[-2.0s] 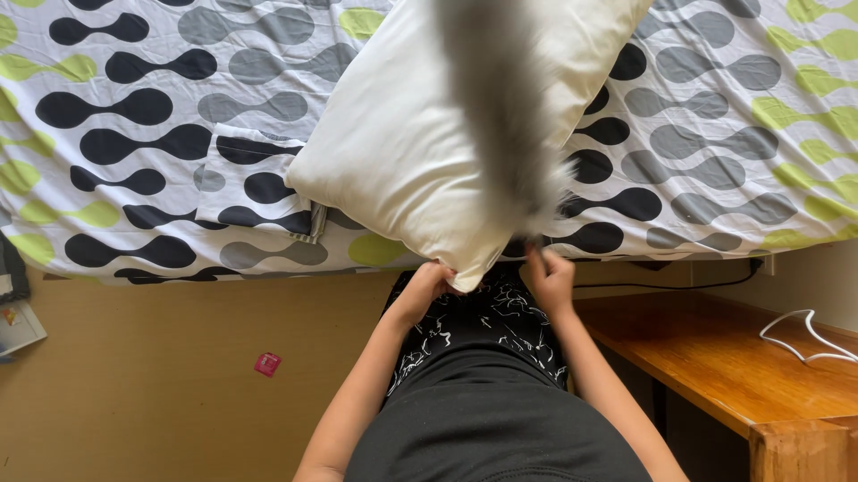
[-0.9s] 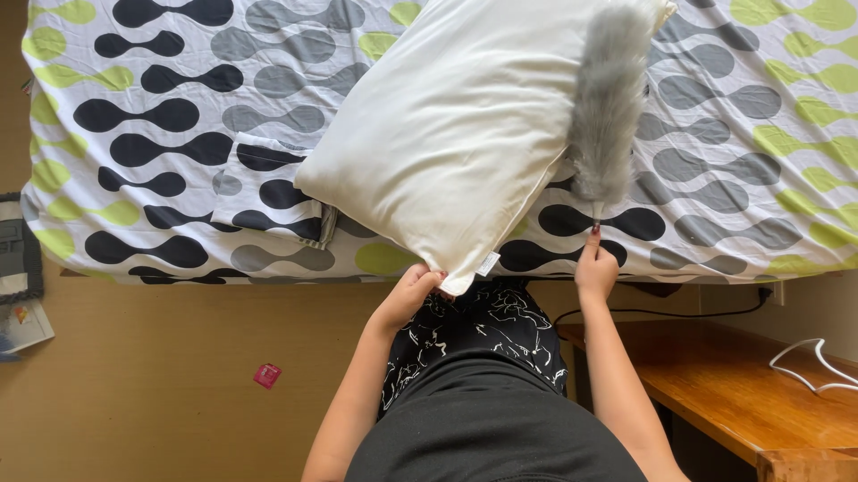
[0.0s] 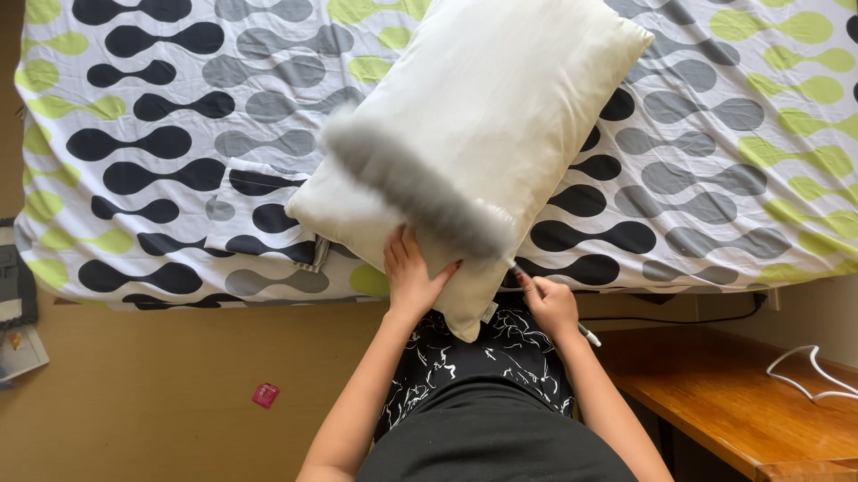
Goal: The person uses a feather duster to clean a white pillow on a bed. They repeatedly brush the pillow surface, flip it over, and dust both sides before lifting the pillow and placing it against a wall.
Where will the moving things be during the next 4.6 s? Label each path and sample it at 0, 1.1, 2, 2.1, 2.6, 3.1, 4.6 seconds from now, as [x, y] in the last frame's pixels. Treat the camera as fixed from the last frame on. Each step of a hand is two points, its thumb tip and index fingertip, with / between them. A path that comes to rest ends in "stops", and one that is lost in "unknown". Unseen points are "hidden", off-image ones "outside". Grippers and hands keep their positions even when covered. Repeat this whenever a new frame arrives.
gray feather duster: [432, 201] [686, 115] [582, 82] [487, 124] [665, 110] [460, 191] [616, 94]
left hand: [456, 267]/[419, 241] [463, 283]/[411, 215] [498, 231]/[432, 172] [505, 225]/[437, 166] [505, 229]/[431, 175] [502, 234]/[438, 190] [511, 226]/[442, 167]
right hand: [521, 278]/[533, 300] [638, 219]/[625, 248] [593, 204]/[588, 237] [565, 216]/[568, 239] [641, 200]/[629, 230] [569, 220]/[574, 234] [596, 187]/[588, 219]

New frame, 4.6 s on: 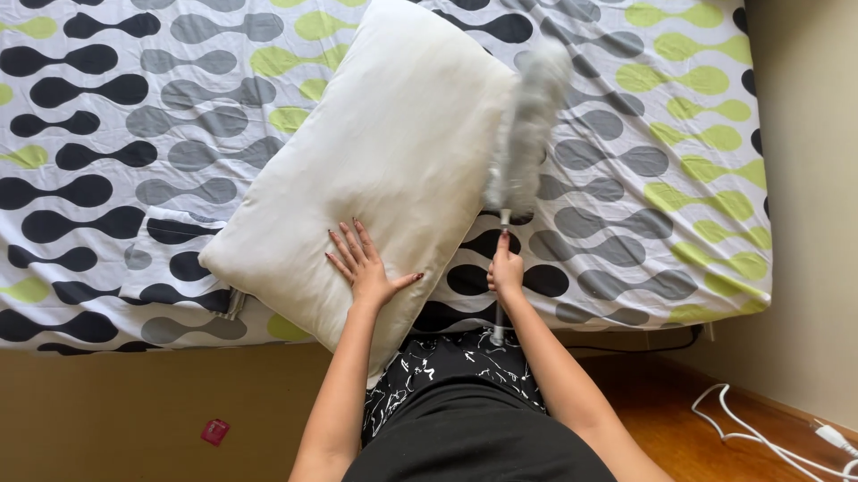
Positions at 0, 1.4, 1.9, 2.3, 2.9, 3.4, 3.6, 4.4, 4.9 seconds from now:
gray feather duster: [521, 150] [433, 139] [224, 323] [255, 233] [359, 283] [334, 277] [220, 296] [261, 208] [356, 228]
white pillow: [375, 181] [362, 193] [337, 203] [337, 203] [367, 186] [371, 183] [370, 188] [370, 185] [362, 181]
left hand: [423, 278]/[352, 224] [347, 321]/[279, 319] [289, 316]/[280, 314] [333, 283]/[335, 285] [305, 344]/[304, 331] [280, 355]/[281, 347] [249, 354]/[255, 355] [240, 276]/[241, 278] [286, 255]/[284, 251]
right hand: [510, 236]/[503, 266] [464, 240]/[457, 248] [334, 353]/[339, 367] [350, 324]/[341, 323] [405, 277]/[402, 287] [410, 273]/[408, 285] [409, 277]/[406, 288] [422, 288]/[423, 298] [418, 297]/[420, 300]

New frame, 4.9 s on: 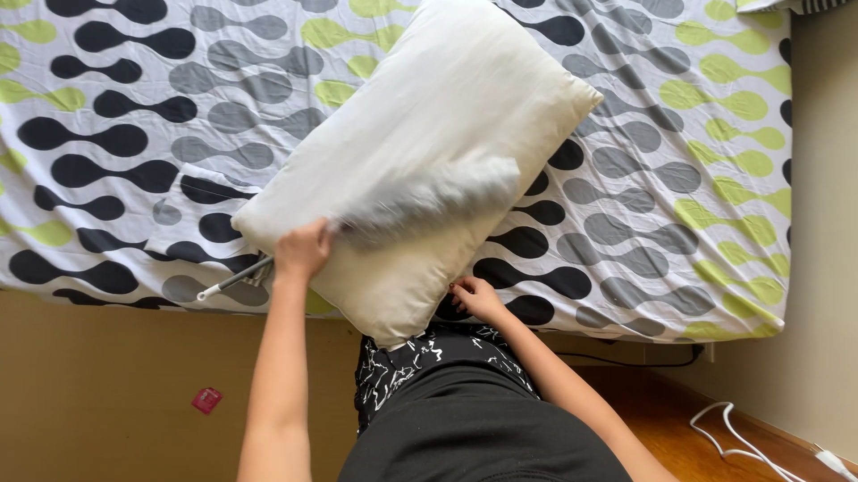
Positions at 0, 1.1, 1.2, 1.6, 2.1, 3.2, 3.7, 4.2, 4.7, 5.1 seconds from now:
gray feather duster: [402, 210] [441, 178] [402, 115] [544, 164] [432, 91] [316, 223] [407, 302] [277, 229] [444, 189] [498, 114]
white pillow: [418, 163] [429, 174] [431, 170] [428, 167] [430, 173] [443, 159] [443, 159] [455, 159] [453, 168] [583, 177]
left hand: [331, 229]/[328, 226] [368, 183]/[358, 182] [340, 151]/[331, 158] [448, 176]/[434, 179] [397, 140]/[386, 155] [317, 300]/[318, 304] [345, 356]/[340, 348] [298, 299]/[298, 312] [405, 262]/[386, 257] [447, 238]/[448, 229]
right hand: [451, 287]/[451, 290] [474, 261]/[472, 266] [472, 258]/[468, 263] [476, 263]/[473, 267] [480, 261]/[477, 266] [473, 282]/[473, 285] [473, 283]/[471, 286] [489, 242]/[482, 248] [504, 209]/[498, 227] [576, 163]/[576, 187]

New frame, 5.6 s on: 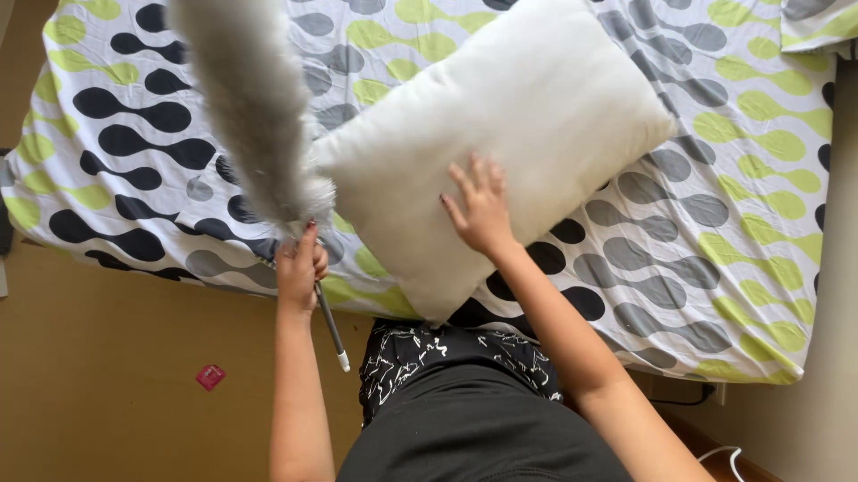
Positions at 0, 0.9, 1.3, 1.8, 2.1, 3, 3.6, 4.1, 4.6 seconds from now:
gray feather duster: [264, 127] [653, 162] [453, 208] [633, 177] [485, 245] [633, 186] [682, 141] [618, 112] [472, 224]
white pillow: [493, 150] [485, 147] [488, 146] [486, 147] [488, 144] [477, 153] stops
left hand: [311, 228]/[309, 252] [453, 251]/[446, 235] [405, 269]/[406, 292] [397, 261]/[411, 287] [394, 264]/[402, 275] [383, 274]/[390, 298] [386, 273]/[391, 297] [385, 275]/[393, 302] [384, 271]/[392, 293]
right hand: [449, 194]/[457, 161] [577, 211]/[584, 201] [499, 273]/[497, 247] [593, 211]/[599, 210] [545, 266]/[541, 253] [618, 222]/[623, 222] [656, 197]/[660, 193] [638, 168]/[642, 163] [544, 252]/[532, 235]

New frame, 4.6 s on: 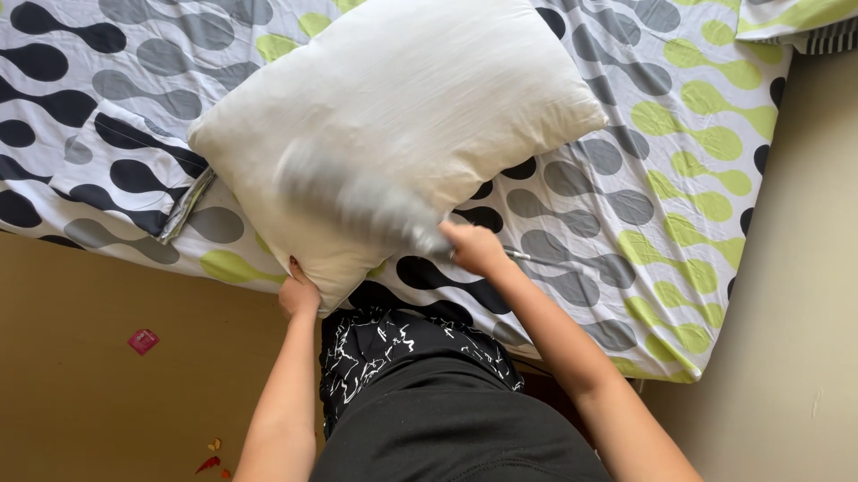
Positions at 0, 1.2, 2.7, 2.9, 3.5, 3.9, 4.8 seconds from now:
gray feather duster: [382, 214] [346, 254] [315, 174] [370, 192] [401, 201] [458, 130] [460, 82]
white pillow: [393, 134] [407, 130] [397, 145] [393, 149] [404, 150] [419, 139] [418, 117]
left hand: [292, 258]/[305, 281] [318, 283]/[324, 287] [306, 257]/[294, 254] [316, 235]/[302, 242] [350, 231]/[327, 234] [386, 181]/[363, 192] [414, 201]/[378, 199]
right hand: [455, 248]/[443, 230] [402, 248]/[396, 239] [377, 215]/[373, 200] [420, 215]/[421, 200] [468, 232]/[462, 210] [498, 196]/[505, 179] [514, 121]/[509, 115]

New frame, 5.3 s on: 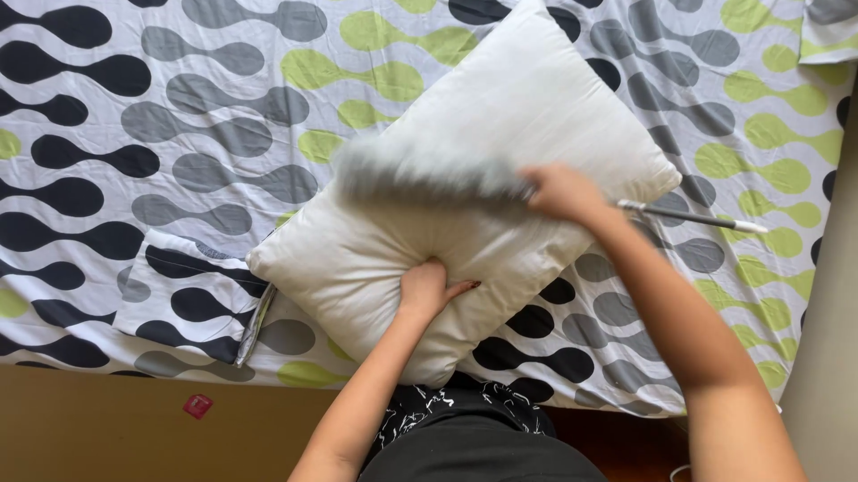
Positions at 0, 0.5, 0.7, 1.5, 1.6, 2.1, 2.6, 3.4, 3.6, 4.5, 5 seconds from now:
gray feather duster: [453, 181] [509, 129] [630, 87] [580, 223] [501, 287] [511, 244] [650, 276] [406, 299] [481, 222] [562, 145] [436, 250]
white pillow: [465, 204] [468, 202] [467, 203] [488, 208] [488, 206] [501, 215] [495, 229] [487, 228] [483, 237] [481, 241] [491, 238]
left hand: [476, 289]/[436, 278] [477, 289]/[435, 278] [476, 286]/[433, 278] [477, 281]/[438, 280] [473, 281]/[435, 278] [480, 314]/[443, 293] [426, 338]/[390, 327] [417, 332]/[384, 320] [422, 338]/[386, 326] [419, 351]/[409, 356] [447, 378]/[435, 380]
right hand: [535, 200]/[515, 186] [562, 145]/[565, 135] [625, 129]/[630, 138] [595, 298]/[596, 302] [561, 328]/[561, 312] [542, 318]/[549, 297] [613, 323]/[616, 329] [487, 334]/[483, 314] [539, 281]/[538, 259] [566, 213]/[583, 165] [509, 284]/[476, 242]

